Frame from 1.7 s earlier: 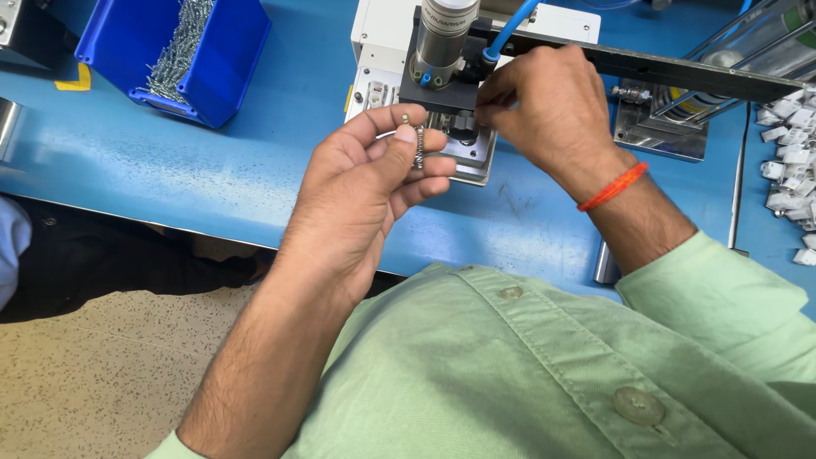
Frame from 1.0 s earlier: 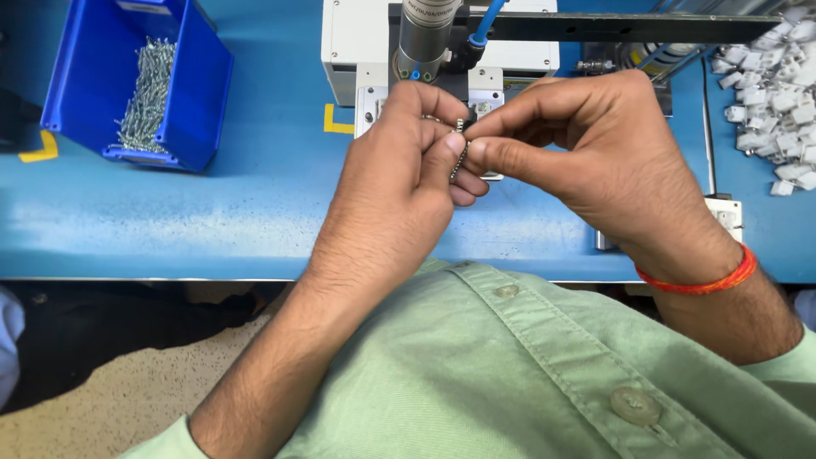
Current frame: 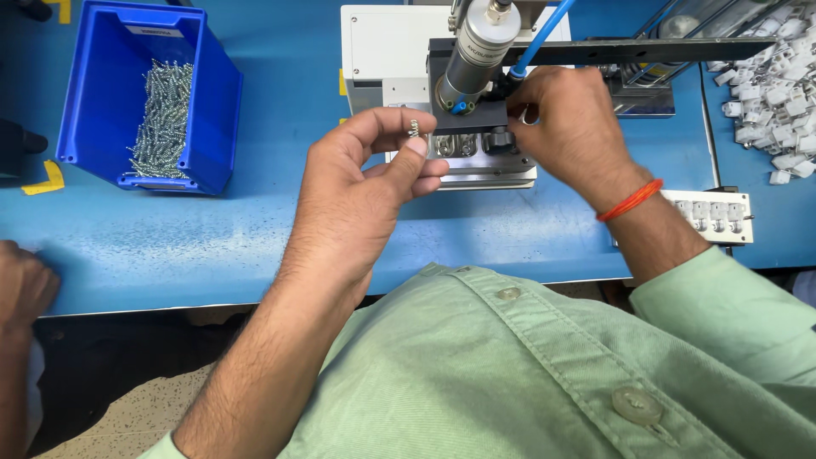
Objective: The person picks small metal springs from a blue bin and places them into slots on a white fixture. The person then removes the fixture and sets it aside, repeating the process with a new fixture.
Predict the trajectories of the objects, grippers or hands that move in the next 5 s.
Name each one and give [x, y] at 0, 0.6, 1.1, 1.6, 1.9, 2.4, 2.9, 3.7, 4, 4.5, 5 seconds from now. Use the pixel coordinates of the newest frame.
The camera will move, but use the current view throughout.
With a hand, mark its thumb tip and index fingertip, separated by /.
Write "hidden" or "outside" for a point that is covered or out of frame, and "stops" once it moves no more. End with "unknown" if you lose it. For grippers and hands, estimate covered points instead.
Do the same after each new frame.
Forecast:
bunch of small metal springs: [414, 130] [477, 134] [449, 98] [433, 138] [433, 130] [449, 132] [313, 138] [329, 152] [339, 154] [339, 151] [341, 145]
left hand: [420, 140]/[432, 124] [481, 142]/[481, 110] [446, 99]/[450, 76] [430, 141]/[430, 114] [439, 152]/[428, 116] [455, 141]/[441, 117] [317, 144]/[312, 126] [321, 157]/[333, 149] [327, 159]/[344, 154] [330, 159]/[349, 156] [327, 141]/[360, 153]
right hand: [514, 121]/[509, 108] [490, 125]/[490, 113] [553, 92]/[554, 78] [513, 120]/[508, 107] [529, 102]/[537, 81] [452, 130]/[453, 119] [389, 111]/[391, 97] [383, 133]/[384, 121] [384, 132]/[387, 118] [383, 138]/[381, 125] [349, 148]/[349, 135]

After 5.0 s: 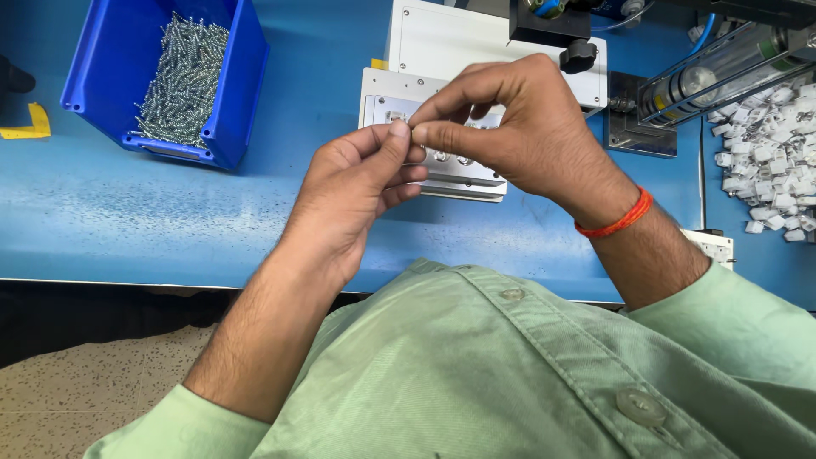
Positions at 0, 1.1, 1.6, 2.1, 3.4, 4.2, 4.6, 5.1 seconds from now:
five-slot metal fixture with white parts: [436, 138] [397, 85] [132, 30] [102, 41] hidden hidden hidden hidden
five-slot metal fixture with white parts: [710, 246] [710, 246] hidden hidden [651, 257] [402, 139] [399, 142] [395, 136]
left hand: [398, 122]/[419, 141] [265, 270]/[275, 275] [217, 369]/[227, 364] [205, 404]/[216, 397] [269, 271]/[276, 273] [312, 140]/[345, 162] [333, 146]/[342, 164] [337, 157]/[340, 171]
right hand: [421, 134]/[422, 121] [406, 156]/[407, 60] [155, 72]/[161, 9] [121, 105]/[112, 41] [657, 294]/[653, 232] [402, 191]/[400, 105] [396, 197]/[407, 104] [545, 61]/[548, 38]

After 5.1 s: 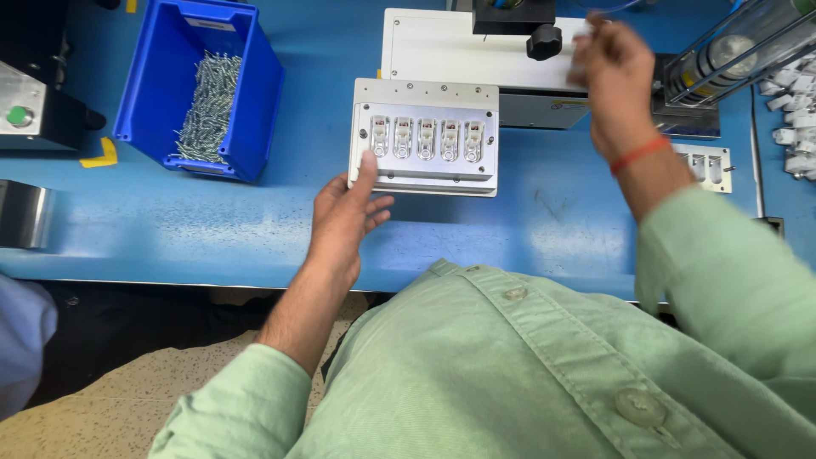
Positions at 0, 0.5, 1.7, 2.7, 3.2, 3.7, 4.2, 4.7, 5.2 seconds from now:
bunch of small metal springs: hidden hidden hidden hidden hidden [216, 114] [194, 109] [399, 197] [500, 156]
left hand: [370, 160]/[376, 174] [320, 251]/[322, 240] [219, 138]/[217, 120] [219, 94]/[219, 102] [218, 106]/[219, 108] [214, 113]/[215, 111] [205, 99]/[210, 104] [442, 189]/[442, 191] [491, 163]/[495, 169]
right hand: [578, 44]/[580, 19] outside [502, 246]/[521, 204] [500, 244]/[519, 202] [500, 244]/[519, 202] [498, 243]/[518, 202] [494, 246]/[515, 199] [500, 188]/[490, 162] [517, 168]/[509, 147]

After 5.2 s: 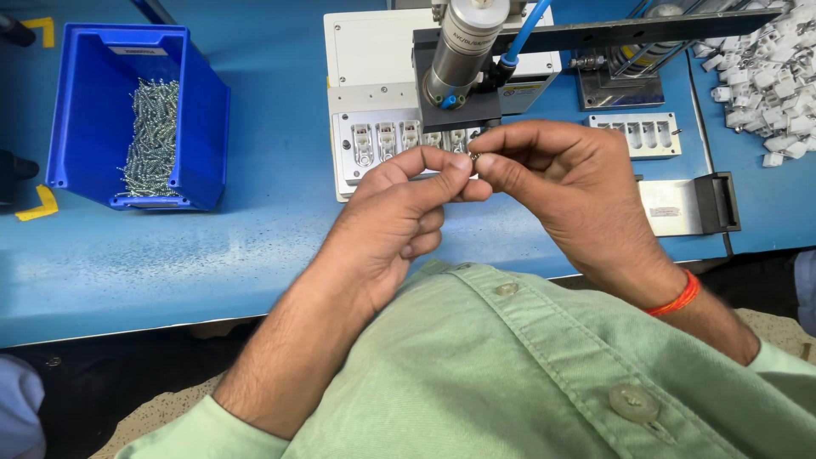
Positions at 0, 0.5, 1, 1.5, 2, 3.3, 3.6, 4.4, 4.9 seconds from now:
bunch of small metal springs: [469, 158] [426, 157] [393, 187] [438, 186] [409, 229] [438, 157] [417, 154] [390, 183] [432, 184]
left hand: [461, 166]/[466, 171] [421, 155]/[445, 167] [413, 181]/[426, 188] [492, 172]/[498, 187] [418, 196]/[429, 195] [443, 156]/[453, 138] [426, 163]/[433, 147] [402, 193]/[412, 178] [438, 198]/[435, 190]
right hand: [488, 168]/[477, 147] [509, 116]/[510, 104] [488, 120]/[490, 101] [506, 179]/[500, 160] [505, 112]/[508, 104] [486, 167]/[484, 149] [528, 105]/[531, 92] [501, 123]/[495, 109] [494, 150]/[489, 125]

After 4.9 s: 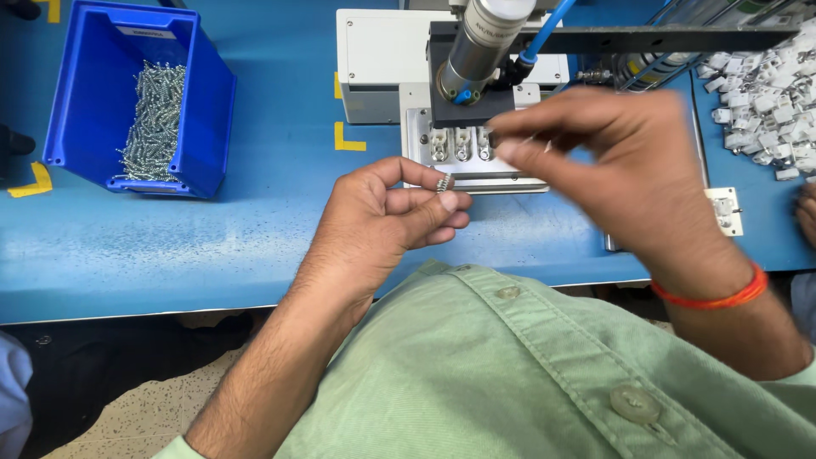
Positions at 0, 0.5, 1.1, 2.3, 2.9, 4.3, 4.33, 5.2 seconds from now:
five-slot metal fixture with white parts: [482, 143] [482, 143] [482, 143] [482, 143] [482, 143] [299, 115] [271, 121] [119, 111]
bunch of small metal springs: [444, 182] [394, 150] [330, 187] [362, 188] [324, 162] hidden hidden hidden
left hand: [449, 197]/[446, 189] [403, 153]/[415, 148] [332, 194]/[347, 180] [347, 184]/[369, 183] [329, 171]/[346, 161] [271, 181]/[283, 170] [282, 182]/[299, 169] [121, 116]/[124, 110]
right hand: [509, 152]/[506, 126] [453, 140]/[447, 127] [381, 124]/[381, 116] [365, 183]/[360, 170] [365, 158]/[361, 150] [347, 172]/[333, 73] [327, 174]/[313, 72] [525, 240]/[520, 192]

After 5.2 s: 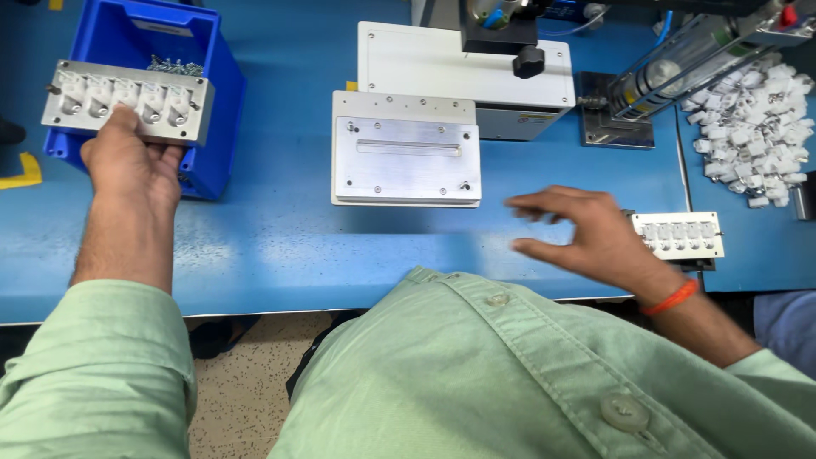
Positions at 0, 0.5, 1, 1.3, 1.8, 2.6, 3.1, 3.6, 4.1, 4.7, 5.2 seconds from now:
five-slot metal fixture with white parts: [677, 236] [676, 224] [424, 152] [404, 150] [393, 140] stops
empty five-slot metal fixture: hidden hidden [256, 251] [256, 251] [256, 251] [241, 235] [391, 211] [482, 185] [655, 161] [640, 149] [640, 149]
left hand: [122, 107]/[124, 101] [156, 137]/[119, 137] [385, 248]/[373, 202] [389, 257]/[368, 184] [400, 264]/[377, 189] [216, 256]/[178, 252] [362, 242]/[335, 211] [379, 254]/[374, 236] [183, 179]/[185, 172] [167, 128]/[166, 97] [137, 102]/[128, 91]
right hand: [525, 251]/[521, 205] [670, 255]/[664, 195] [430, 199]/[420, 112] [397, 203]/[388, 113] [519, 87]/[519, 73] outside/[551, 19] [464, 235]/[464, 200] [471, 218]/[455, 195] [569, 198]/[572, 161] [475, 277]/[491, 205] [475, 276]/[491, 205]

